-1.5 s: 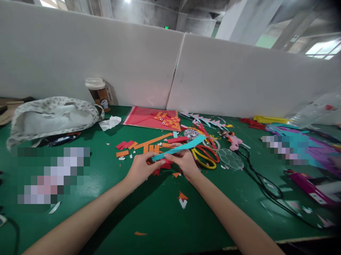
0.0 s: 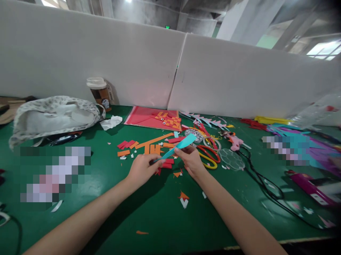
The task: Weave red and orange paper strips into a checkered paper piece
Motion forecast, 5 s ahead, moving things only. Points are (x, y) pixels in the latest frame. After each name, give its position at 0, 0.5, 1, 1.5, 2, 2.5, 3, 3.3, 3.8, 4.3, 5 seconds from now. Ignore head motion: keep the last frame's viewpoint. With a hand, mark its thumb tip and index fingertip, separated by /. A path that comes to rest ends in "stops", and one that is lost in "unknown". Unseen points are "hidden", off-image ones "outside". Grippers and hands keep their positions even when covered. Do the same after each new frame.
turquoise paper strip: (177, 148) (172, 152) (172, 151) (164, 158) (163, 162) (163, 159) (163, 159) (163, 159) (161, 160) (160, 157) (163, 152)
left hand: (164, 161)/(163, 167) (165, 161)/(163, 167) (164, 161)/(161, 166) (155, 159)/(156, 161) (153, 162)/(156, 163) (161, 162)/(160, 158) (156, 160)/(154, 164) (156, 160)/(153, 163) (159, 161)/(155, 162) (155, 158)/(157, 157) (158, 157)/(157, 156)
right hand: (175, 150)/(176, 147) (168, 156)/(169, 151) (173, 156)/(173, 146) (166, 161)/(165, 153) (166, 163)/(165, 161) (169, 158)/(168, 155) (165, 160)/(162, 158) (164, 164)/(161, 157) (167, 160)/(164, 162) (169, 157)/(169, 157) (174, 153)/(175, 154)

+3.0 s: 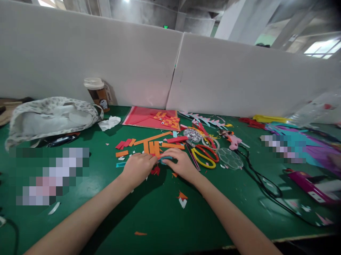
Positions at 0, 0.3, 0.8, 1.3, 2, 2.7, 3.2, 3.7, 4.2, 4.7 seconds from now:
turquoise paper strip: (161, 159) (161, 160) (160, 161) (158, 157) (161, 152) (169, 150) (173, 151) (167, 157) (165, 160) (157, 173)
left hand: (154, 161)/(152, 164) (154, 160)/(151, 163) (157, 162)/(154, 162) (154, 158)/(155, 157) (156, 157)/(155, 156) (160, 157)/(158, 168) (162, 160)/(160, 170) (164, 164)/(164, 172) stops
right hand: (163, 160)/(160, 158) (162, 164)/(160, 158) (165, 160)/(162, 162) (168, 157)/(167, 157) (172, 153)/(173, 154) (172, 148)/(173, 149) (162, 158)/(164, 157) (171, 152)/(174, 151) (170, 151)/(174, 153) (163, 159)/(165, 159)

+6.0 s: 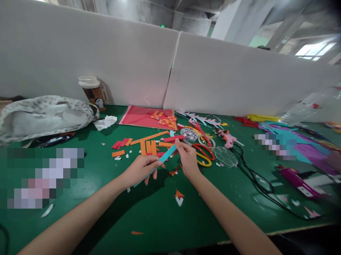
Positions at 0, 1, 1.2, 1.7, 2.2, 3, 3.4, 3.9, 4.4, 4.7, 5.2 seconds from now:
turquoise paper strip: (160, 162) (174, 144) (174, 146) (163, 160) (162, 164) (144, 141) (141, 142) (130, 135) stops
yellow and red handled scissors: (200, 152) (200, 152) (200, 152) (200, 152) (200, 152) (197, 151) (203, 139) (170, 163) stops
left hand: (162, 163)/(163, 169) (159, 157)/(163, 162) (159, 158)/(164, 164) (165, 171)/(159, 175) (166, 172)/(161, 178) (149, 147)/(151, 142) (145, 143)/(147, 142) (134, 136)/(134, 135) (135, 136)/(135, 134) (140, 139)/(140, 134) (142, 139)/(141, 136)
right hand: (177, 141)/(175, 152) (169, 146)/(170, 154) (176, 141)/(173, 152) (163, 153)/(172, 165) (171, 150)/(170, 165) (204, 152)/(201, 145) (198, 133)/(197, 137) (176, 154)/(166, 183) (174, 157)/(170, 187) (174, 159)/(169, 188) (176, 159)/(174, 184)

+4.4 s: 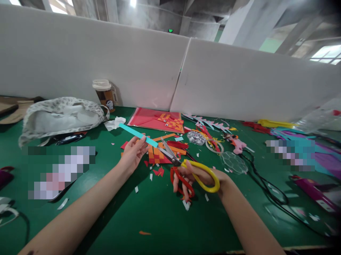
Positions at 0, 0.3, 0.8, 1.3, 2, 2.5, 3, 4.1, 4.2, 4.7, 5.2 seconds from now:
turquoise paper strip: (139, 135) (142, 134) (140, 135) (138, 134) (139, 134) (134, 138) (133, 139) stops
left hand: (145, 138)/(144, 135) (150, 141)/(150, 136) (152, 141)/(150, 138) (151, 141)/(149, 137) (158, 150)/(155, 141) (158, 153)/(154, 145) (159, 154)/(153, 148) stops
right hand: (183, 161)/(178, 190) (184, 162)/(177, 191) (186, 163)/(182, 188) (183, 164)/(180, 185) (179, 165)/(176, 180) (181, 164)/(174, 186) (181, 163)/(174, 189) (182, 158)/(179, 184) (180, 158)/(179, 184) (179, 159)/(179, 183) (182, 162)/(181, 183)

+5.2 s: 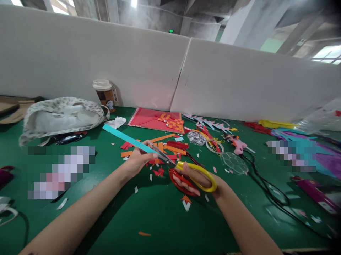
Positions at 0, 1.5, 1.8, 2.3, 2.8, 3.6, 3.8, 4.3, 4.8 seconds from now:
turquoise paper strip: (132, 141) (134, 141) (139, 133) (141, 136) (143, 138) stops
left hand: (159, 155)/(152, 148) (158, 154)/(152, 148) (154, 145)/(151, 143) (150, 142)/(149, 143) (152, 145)/(151, 143) stops
right hand: (182, 162)/(181, 184) (177, 167)/(182, 182) (176, 160)/(183, 177) (178, 158)/(180, 180) (177, 159)/(178, 181) (177, 158)/(179, 180) (177, 158)/(178, 180) (178, 158)/(179, 180) (178, 159)/(181, 180)

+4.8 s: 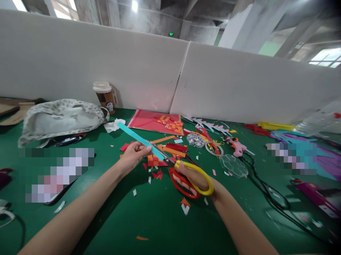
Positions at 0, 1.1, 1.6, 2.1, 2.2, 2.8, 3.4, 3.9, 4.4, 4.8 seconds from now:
turquoise paper strip: (142, 141) (144, 144) (144, 144) (146, 141) (145, 142) (147, 145) (147, 145) (148, 144) (150, 146) (150, 146)
left hand: (151, 148)/(151, 146) (154, 151)/(154, 148) (154, 151)/(152, 147) (150, 145)/(151, 143) (147, 142)/(148, 141) (149, 146)/(149, 144) stops

